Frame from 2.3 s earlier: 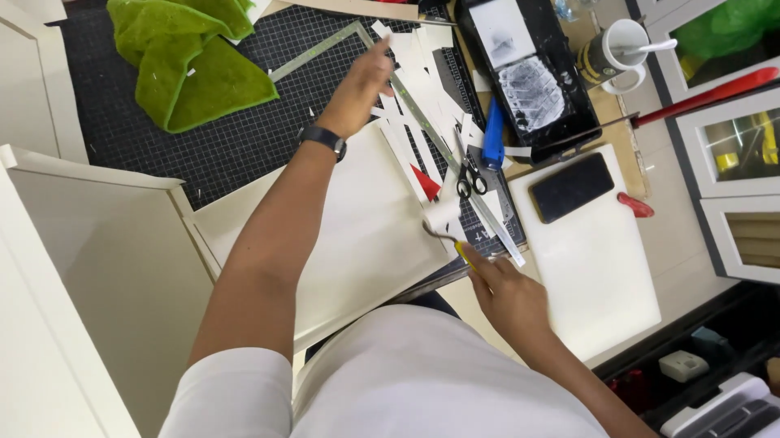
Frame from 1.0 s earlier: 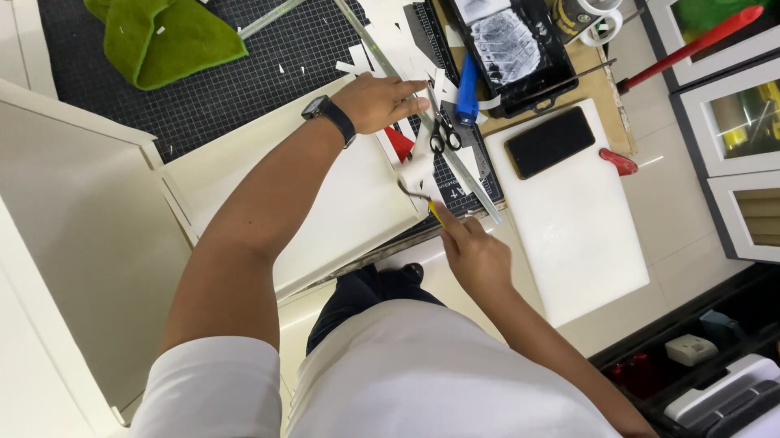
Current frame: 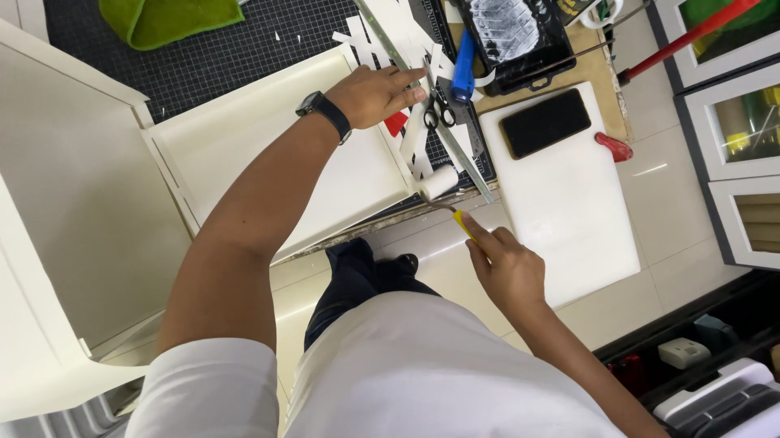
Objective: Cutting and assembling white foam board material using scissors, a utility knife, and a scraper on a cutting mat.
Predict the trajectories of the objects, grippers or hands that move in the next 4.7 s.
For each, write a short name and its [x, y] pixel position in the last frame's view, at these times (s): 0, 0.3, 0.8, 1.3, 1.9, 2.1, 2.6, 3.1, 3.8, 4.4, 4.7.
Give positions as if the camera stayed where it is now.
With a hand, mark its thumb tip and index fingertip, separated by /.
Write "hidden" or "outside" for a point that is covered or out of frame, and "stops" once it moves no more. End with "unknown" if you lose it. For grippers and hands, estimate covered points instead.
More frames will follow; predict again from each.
paint roller with yellow handle: [451, 209] [457, 212] [539, 42] [523, 41] stops
shallow white board tray: [280, 164] [280, 165] [284, 158] [286, 159] [282, 157] [295, 158] [287, 179] [295, 147] [276, 114] stops
red plastic scraper: [396, 123] [396, 123] [396, 123] [396, 123] [396, 123] [396, 123] [408, 94] [421, 60] [427, 128] [398, 79] [393, 107]
left hand: [421, 92]/[428, 70] [420, 95]/[427, 73] [333, 121]/[333, 90] [342, 113]/[355, 99] [364, 209]/[367, 185] [382, 215]/[401, 189] [359, 262]/[374, 227] [355, 235]/[368, 212] [384, 142]/[368, 103] [384, 146]/[368, 122] [384, 162]/[367, 126]
right hand: [474, 241]/[464, 216] [478, 240]/[471, 216] [542, 75]/[550, 43] [530, 72]/[549, 38] [506, 132]/[509, 140] [458, 156]/[459, 154] [401, 107]/[397, 102] [418, 74]/[424, 58] [430, 137]/[434, 110] [409, 93]/[403, 57] [402, 121]/[397, 88]

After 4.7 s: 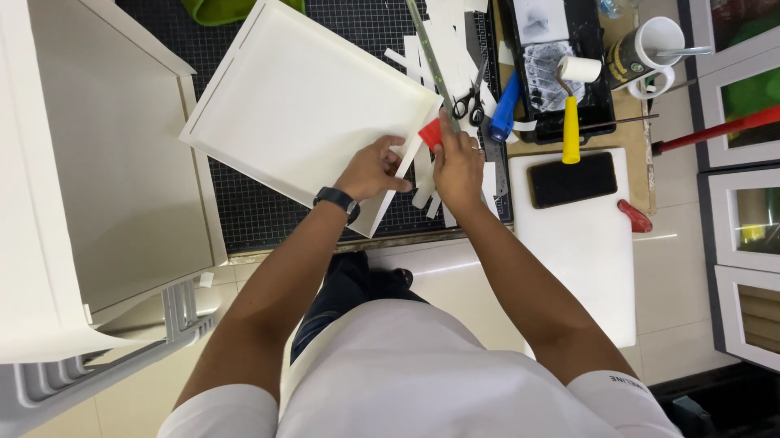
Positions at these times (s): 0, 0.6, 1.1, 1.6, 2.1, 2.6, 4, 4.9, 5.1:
shallow white board tray: [311, 112] [312, 114] [312, 116] [339, 109] [333, 110] [333, 111] [336, 125] [334, 132] [330, 128]
red plastic scraper: [431, 133] [383, 215] [432, 189] [500, 182] stops
left hand: [411, 184]/[401, 144] [414, 176]/[403, 138] [405, 182]/[405, 144] [342, 213]/[368, 185] [394, 203]/[395, 202] [400, 202]/[394, 201] [356, 209]/[354, 197] [298, 205]/[288, 216] [292, 207]/[285, 206]
right hand: [437, 148]/[440, 115] [397, 225]/[388, 194] [434, 208]/[441, 180] [451, 163]/[456, 142] [417, 164]/[423, 143] [416, 196]/[409, 196] [381, 200]/[379, 199] [322, 206]/[319, 207] [302, 205]/[301, 202]

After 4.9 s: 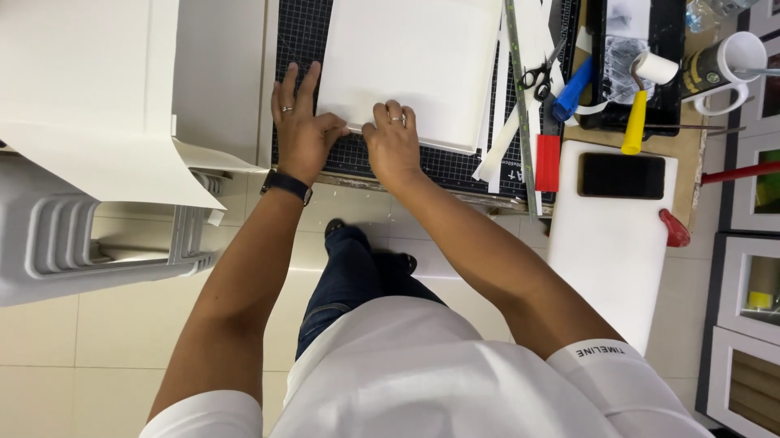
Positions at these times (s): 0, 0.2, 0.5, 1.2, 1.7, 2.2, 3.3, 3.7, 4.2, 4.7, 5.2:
shallow white board tray: [411, 58] [408, 53] [406, 54] [407, 46] [412, 40] [407, 41] [409, 38] [408, 40] [407, 51] stops
white pointed bone folder: [503, 140] [503, 140] [503, 140] [503, 140] hidden hidden [516, 146] [510, 145] [430, 154] [320, 180] [374, 148]
left hand: [357, 123]/[345, 132] [350, 125]/[343, 124] [334, 124]/[326, 126] [327, 127]/[323, 116] [331, 126]/[322, 118] [340, 135]/[331, 127] [392, 115]/[421, 116] [390, 112]/[420, 117] [376, 81]/[409, 84] [370, 82]/[404, 89] [367, 82]/[402, 87]
right hand: [376, 135]/[373, 136] [359, 128]/[358, 125] [355, 130]/[354, 130] [393, 139]/[398, 109] [463, 147]/[474, 142] [508, 128]/[523, 115] [489, 169]/[503, 147] [488, 168]/[507, 146] [424, 173]/[432, 158] [326, 175]/[329, 154] [383, 178]/[387, 150]

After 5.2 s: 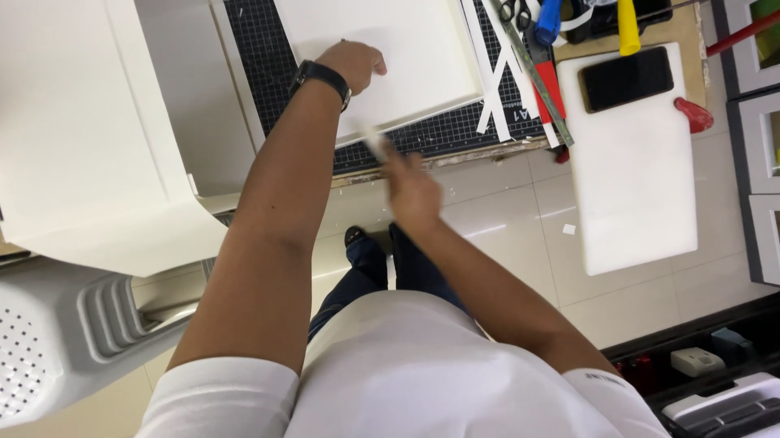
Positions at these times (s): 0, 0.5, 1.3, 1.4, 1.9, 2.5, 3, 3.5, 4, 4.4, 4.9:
shallow white board tray: [380, 40] [378, 46] [381, 33] [379, 31] [377, 33] [375, 31] [390, 14] [381, 11] outside [548, 116] [384, 14]
white pointed bone folder: [375, 144] [470, 117] [464, 110] [462, 108] [475, 93] [461, 15] [491, 5] [503, 27] [486, 95] [474, 112] [458, 134]
left hand: [347, 82]/[382, 74] [352, 148]/[345, 137] [344, 143]/[341, 114] [343, 143]/[341, 113] [388, 110]/[382, 95] [248, 60]/[282, 70] [350, 329]/[330, 325] [340, 111]/[269, 88] [329, 94]/[317, 92] [438, 97]/[448, 85] [339, 90]/[332, 89]
right hand: [394, 170]/[390, 142] [468, 126]/[468, 123] [481, 104]/[468, 98] [481, 104]/[466, 95] [472, 102]/[462, 76] [451, 33]/[468, 36] [479, 17]/[488, 17] [491, 25]/outside [492, 123]/[497, 102] [486, 155]/[496, 138] [464, 159]/[468, 131]

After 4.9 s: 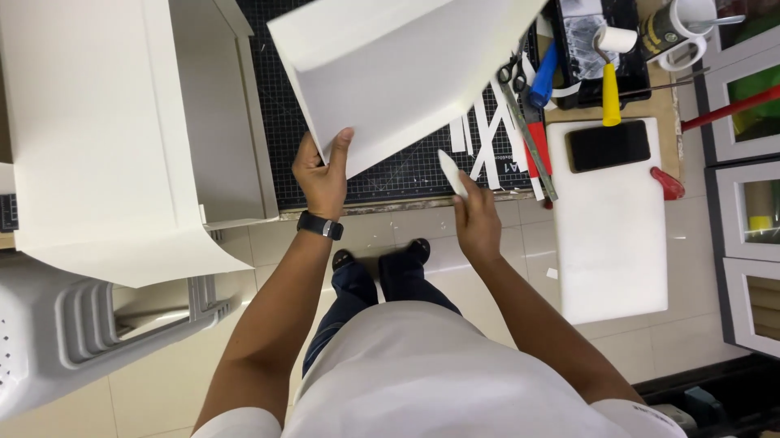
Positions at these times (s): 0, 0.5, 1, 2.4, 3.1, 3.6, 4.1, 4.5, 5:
shallow white board tray: [396, 67] [400, 81] [414, 77] [412, 83] [417, 82] [415, 79] [418, 82] [435, 76] [433, 77]
white pointed bone folder: [453, 175] [409, 158] [373, 169] [382, 178] [370, 174] [398, 178] [394, 168] stops
left hand: [347, 127]/[341, 126] [347, 157]/[330, 142] [341, 164]/[328, 148] [343, 163]/[329, 147] [344, 163]/[329, 146] [353, 166]/[330, 149] stops
right hand: [457, 199]/[463, 173] [419, 179]/[420, 155] [387, 175]/[376, 152] [401, 184]/[392, 157] [383, 182]/[381, 148] [412, 187]/[408, 169] [391, 149]/[395, 145] [383, 142]/[392, 145] [390, 139]/[402, 149]

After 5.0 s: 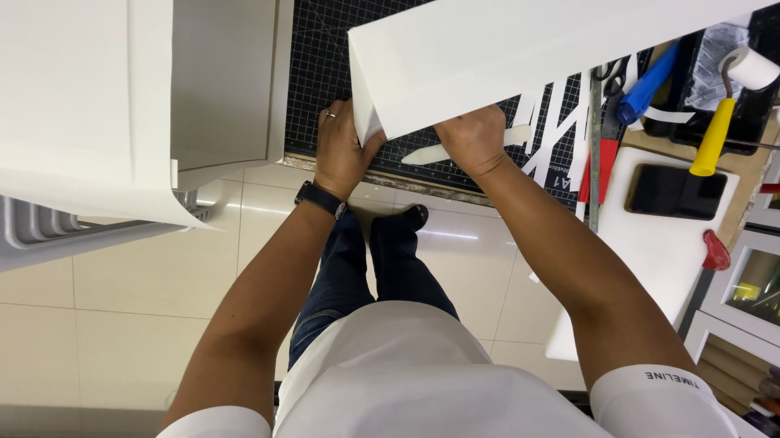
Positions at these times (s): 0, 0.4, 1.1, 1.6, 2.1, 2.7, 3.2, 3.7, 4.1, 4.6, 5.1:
shallow white board tray: [524, 46] [529, 42] [505, 44] [507, 41] [512, 41] [514, 44] [520, 45] [512, 50] [509, 54] [500, 51] [501, 52]
white pointed bone folder: [438, 152] [438, 152] [438, 152] [438, 152] [438, 152] [438, 152] [438, 152] [450, 159] [481, 139] [443, 158] [516, 128]
right hand: [442, 107]/[452, 125] [433, 107]/[444, 124] [431, 101]/[442, 113] [426, 107]/[438, 116] [433, 107]/[445, 118] [453, 121]/[443, 118] [493, 113]/[494, 98] [453, 163]/[458, 145] [498, 148]/[494, 142] [451, 177]/[457, 146] [491, 152]/[499, 127]

